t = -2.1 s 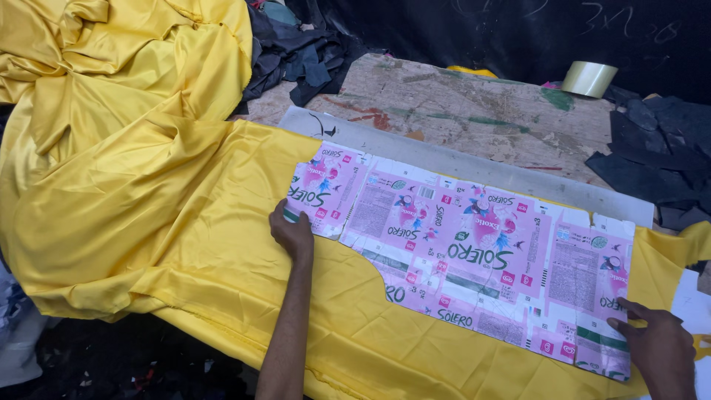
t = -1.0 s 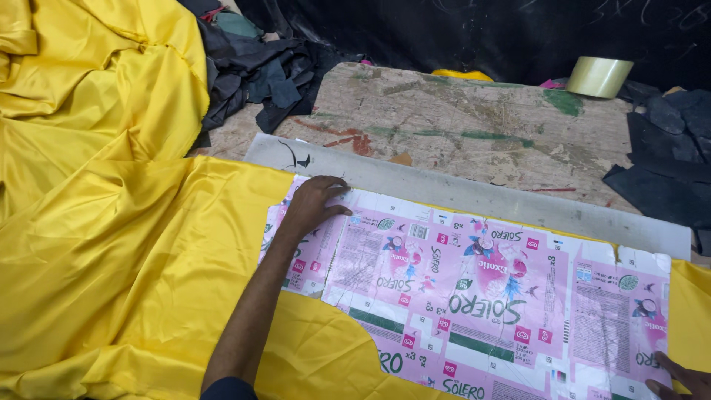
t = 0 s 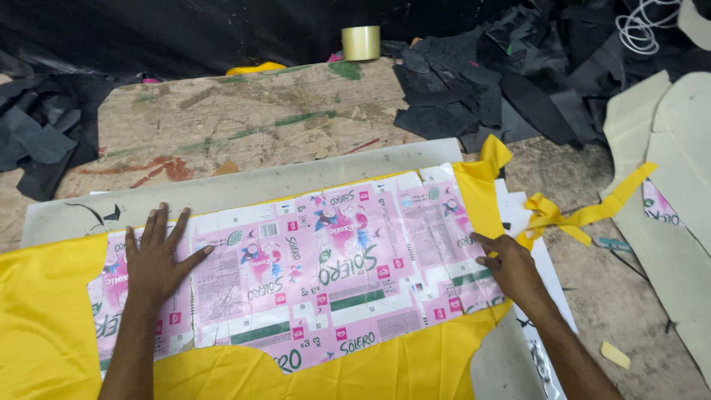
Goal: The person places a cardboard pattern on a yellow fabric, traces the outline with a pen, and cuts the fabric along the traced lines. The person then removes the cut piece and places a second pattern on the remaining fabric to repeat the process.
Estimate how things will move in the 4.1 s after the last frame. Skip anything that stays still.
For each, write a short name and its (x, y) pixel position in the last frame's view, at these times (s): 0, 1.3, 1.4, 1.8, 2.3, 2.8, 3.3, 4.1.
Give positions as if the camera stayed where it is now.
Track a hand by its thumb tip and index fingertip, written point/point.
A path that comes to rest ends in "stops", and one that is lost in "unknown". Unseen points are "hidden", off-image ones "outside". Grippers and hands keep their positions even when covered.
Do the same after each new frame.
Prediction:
pink printed cardboard pattern: (306, 278) (416, 392) (415, 366) (411, 373) (372, 366) (343, 371) (338, 391) outside
blue utility knife: (611, 243) (611, 243) (611, 243) (611, 243) (611, 243) (611, 243) (611, 243) outside
left hand: (211, 252)/(185, 210) (637, 329)/(600, 252) (625, 311)/(591, 236) (618, 309)/(618, 246) (606, 317)/(558, 227) (565, 333)/(524, 222) (561, 346)/(528, 230) (587, 358)/(576, 270)
right hand: (478, 261)/(473, 235) (598, 214)/(601, 210) (591, 199)/(595, 196) (612, 196)/(610, 181) (565, 264)/(558, 214) (589, 305)/(575, 273) outside outside

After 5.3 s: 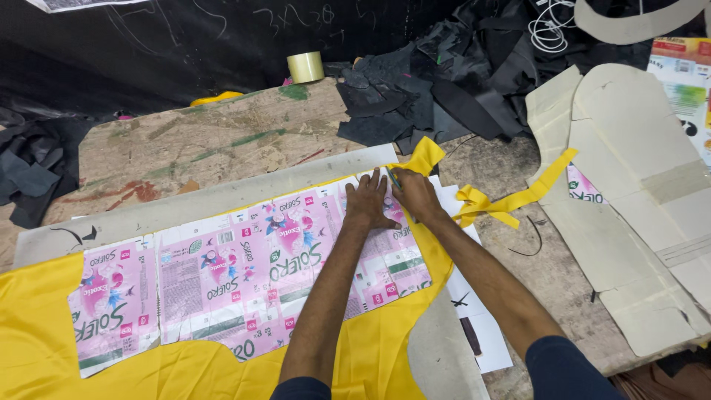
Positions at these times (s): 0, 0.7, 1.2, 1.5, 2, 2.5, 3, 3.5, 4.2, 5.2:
pink printed cardboard pattern: (253, 272) (258, 269) (250, 271) (256, 273) (257, 273) (257, 271) (256, 272) (253, 272) (272, 271) (282, 261)
blue utility knife: (394, 180) (394, 181) (413, 227) (412, 226) (395, 182) (398, 191) (408, 220) hidden hidden (406, 186)
yellow fabric scrap strip: (472, 203) (472, 203) (472, 203) (472, 203) (472, 203) (472, 203) (472, 203) (472, 203) (470, 203) (488, 150)
left hand: (397, 232)/(383, 177) (400, 220)/(382, 167) (398, 222)/(380, 168) (398, 224)/(387, 166) (395, 215)/(384, 173) (395, 214)/(383, 168) (394, 216)/(395, 168) (392, 218)/(399, 188) (403, 215)/(393, 157) (403, 210)/(398, 174)
right hand: (393, 183)/(393, 167) (391, 182)/(390, 167) (411, 230)/(407, 215) (409, 233)/(409, 217) (392, 180)/(390, 167) (396, 192)/(394, 179) (405, 226)/(403, 212) (437, 296)/(433, 277) (463, 236)/(456, 225) (413, 186)/(408, 172)

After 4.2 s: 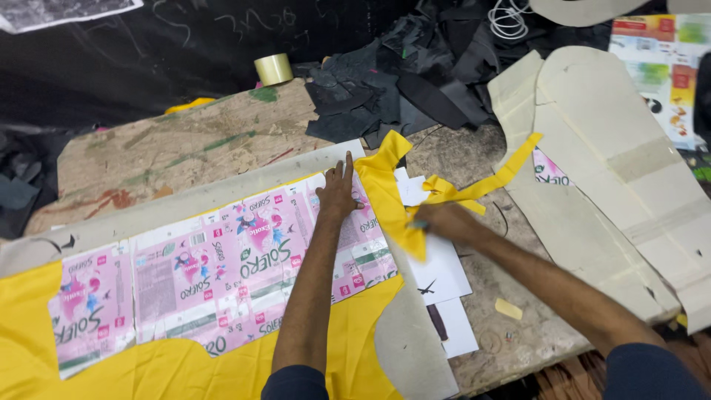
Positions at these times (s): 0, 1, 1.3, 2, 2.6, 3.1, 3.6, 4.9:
pink printed cardboard pattern: (228, 269) (238, 264) (239, 265) (241, 263) (239, 263) (246, 260) (248, 256) (246, 261)
blue utility knife: hidden (371, 177) (368, 178) (379, 205) (390, 231) (387, 225) (383, 225) (401, 226)
yellow fabric scrap strip: (433, 194) (444, 139) (444, 139) (471, 88) (468, 104) stops
left hand: (365, 209)/(350, 151) (366, 204)/(359, 168) (366, 204)/(359, 166) (343, 235)/(331, 218) (251, 315)/(222, 303) (93, 340)/(41, 351) (54, 331)/(43, 336) (80, 326)/(68, 320)
right hand: (421, 228)/(415, 217) (372, 179)/(367, 165) (369, 182)/(365, 168) (443, 142)/(430, 125) (375, 247)/(391, 235) (369, 243)/(390, 230) (368, 238)/(381, 231) (386, 234)/(395, 237)

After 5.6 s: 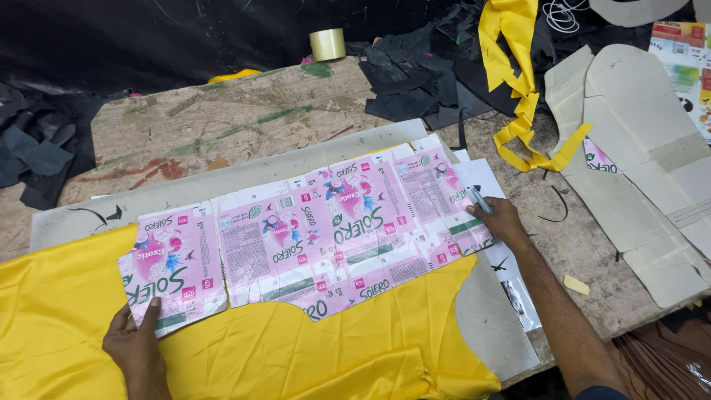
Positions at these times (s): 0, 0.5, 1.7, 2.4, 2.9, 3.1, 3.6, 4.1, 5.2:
pink printed cardboard pattern: (313, 238) (316, 235) (343, 215) (313, 227) (312, 233) (320, 226) stops
blue utility knife: (481, 201) (482, 201) (444, 217) (449, 220) (545, 282) (507, 337) outside outside outside
left hand: (156, 303)/(138, 299) (160, 300)/(140, 296) (172, 284)/(149, 276) (171, 292)/(143, 286) (189, 331)/(157, 325) (192, 337)/(161, 330) (194, 340)/(163, 332) (188, 340)/(159, 333) (178, 342)/(150, 334)
right hand: (467, 211)/(474, 213) (466, 209)/(476, 210) (435, 234)/(438, 207) (440, 229)/(437, 217) (533, 285)/(528, 275) (499, 343)/(488, 329) outside outside outside

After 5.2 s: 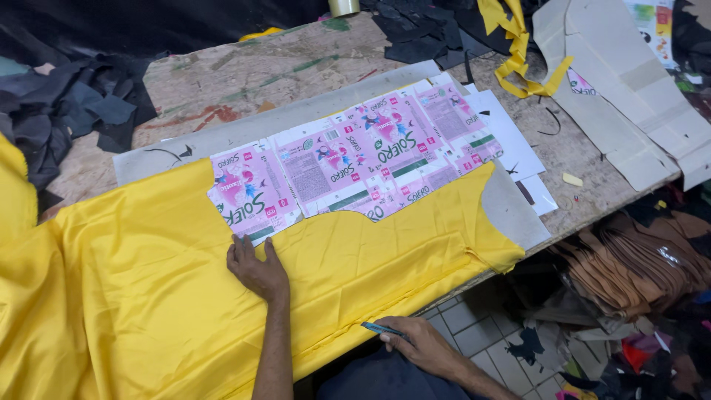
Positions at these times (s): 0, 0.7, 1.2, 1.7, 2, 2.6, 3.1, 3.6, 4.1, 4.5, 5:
blue utility knife: (382, 329) (383, 252) (241, 165) (219, 169) (218, 172) (217, 122) (202, 57) (490, 154) (592, 199) (591, 199) (632, 202)
left hand: (268, 243)/(245, 237) (251, 217)/(227, 206) (220, 184)/(175, 153) (217, 180)/(191, 159) (214, 178)/(190, 158) (212, 175)/(190, 157) (215, 178)/(191, 158) (217, 192)/(188, 170) (355, 242)/(345, 218) (401, 251)/(398, 232) (385, 292)/(388, 273)
right hand: (383, 335)/(376, 326) (389, 257)/(379, 249) (252, 169)/(236, 163) (237, 166)/(214, 166) (238, 168)/(219, 168) (235, 143)/(219, 149) (213, 102)/(200, 98) (487, 149)/(491, 156) (602, 204)/(603, 204) (600, 204)/(600, 204) (620, 208)/(622, 209)

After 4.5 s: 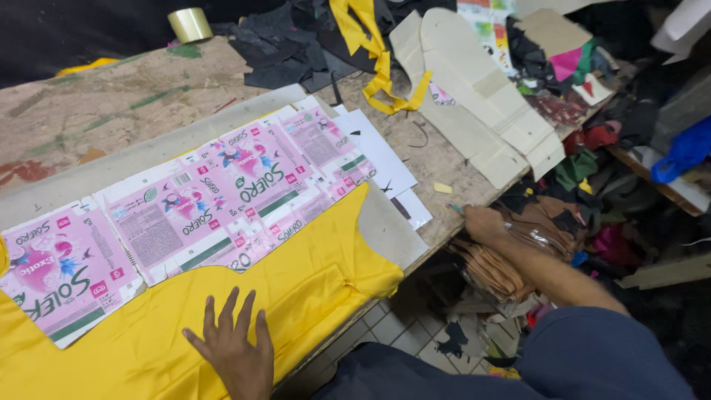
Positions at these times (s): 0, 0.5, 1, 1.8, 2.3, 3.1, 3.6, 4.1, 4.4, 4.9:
blue utility knife: (459, 209) (487, 210) (448, 325) (391, 290) (384, 290) (402, 287) (329, 327) (56, 311) (12, 286) (8, 288)
left hand: (262, 317)/(253, 295) (240, 377)/(238, 355) (300, 387)/(303, 368) (342, 393)/(349, 373) (347, 393)/(353, 374) (383, 390)/(390, 369) (284, 381)/(287, 360) outside (14, 298)/(41, 258) (15, 295)/(34, 263)
right hand: (466, 213)/(468, 212) (478, 218)/(482, 218) (439, 311)/(429, 313) (412, 317)/(391, 280) (406, 310)/(385, 283) (427, 307)/(406, 284) (338, 340)/(325, 336) (54, 321)/(44, 298) (9, 294)/outside (9, 297)/outside

